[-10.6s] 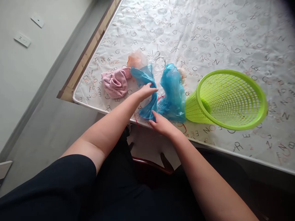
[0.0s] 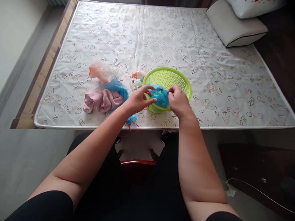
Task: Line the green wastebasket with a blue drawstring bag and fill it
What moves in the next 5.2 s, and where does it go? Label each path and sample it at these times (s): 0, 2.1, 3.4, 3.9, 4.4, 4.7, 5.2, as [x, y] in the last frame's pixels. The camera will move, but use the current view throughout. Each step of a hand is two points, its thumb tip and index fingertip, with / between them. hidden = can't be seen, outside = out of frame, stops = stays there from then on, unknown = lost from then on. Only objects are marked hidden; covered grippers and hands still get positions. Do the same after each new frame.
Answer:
green plastic wastebasket: [167, 86] [167, 86] [167, 86] [167, 86] [167, 86] [162, 97] [157, 115]
blue drawstring bag: [159, 96] [170, 92] [170, 96] [163, 101] [162, 103] [158, 107] [155, 115]
left hand: [155, 100]/[154, 89] [140, 84]/[140, 85] [141, 86]/[142, 85] [139, 95]/[138, 94] [144, 96]/[144, 86] [136, 94]/[134, 91] [135, 94]/[135, 93]
right hand: [167, 91]/[166, 93] [200, 77]/[189, 80] [204, 86]/[200, 89] [186, 91]/[187, 97] [182, 99]/[182, 92] [178, 104]/[174, 98] [172, 94]/[173, 97]

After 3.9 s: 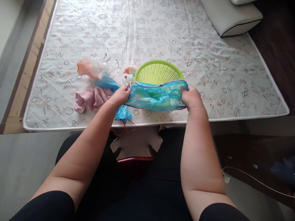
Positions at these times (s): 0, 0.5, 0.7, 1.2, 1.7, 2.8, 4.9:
green plastic wastebasket: [159, 80] [159, 80] [152, 93] [149, 111] [148, 116] [148, 118] [146, 95]
blue drawstring bag: [157, 96] [155, 99] [152, 103] [149, 112] [148, 116] [148, 118] [148, 95]
left hand: [132, 91]/[130, 90] [137, 92]/[136, 82] [128, 90]/[125, 88] [127, 91]/[127, 89] [132, 96]/[132, 95] [138, 102]/[137, 99] [126, 93]/[121, 93]
right hand: [180, 85]/[180, 91] [176, 94]/[175, 86] [172, 99]/[168, 92] [165, 88]/[167, 92] unknown

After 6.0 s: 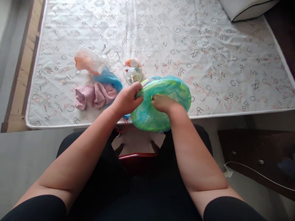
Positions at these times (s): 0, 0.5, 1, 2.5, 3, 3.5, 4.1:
green plastic wastebasket: [160, 104] [163, 103] [166, 101] [182, 104] [176, 109] [166, 103] [146, 83]
blue drawstring bag: [160, 104] [164, 103] [166, 101] [186, 106] [180, 107] [168, 103] [146, 83]
left hand: [140, 98]/[138, 95] [140, 98]/[139, 96] [140, 96]/[138, 94] [148, 111]/[141, 111] [145, 107]/[141, 106] [139, 99]/[135, 97] [127, 83]/[122, 81]
right hand: [151, 103]/[148, 105] [150, 99]/[148, 102] [163, 89]/[163, 90] unknown

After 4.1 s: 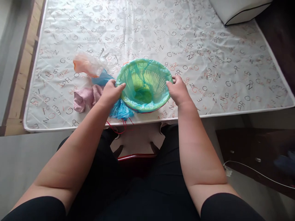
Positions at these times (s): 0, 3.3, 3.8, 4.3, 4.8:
green plastic wastebasket: [144, 85] hidden [141, 86] [140, 86] [138, 86]
blue drawstring bag: [144, 85] hidden [141, 86] [140, 86] [138, 86]
left hand: [125, 85]/[120, 84] [123, 83]/[117, 66] [120, 78]/[108, 66] [111, 72]/[112, 74] [119, 92]/[117, 90]

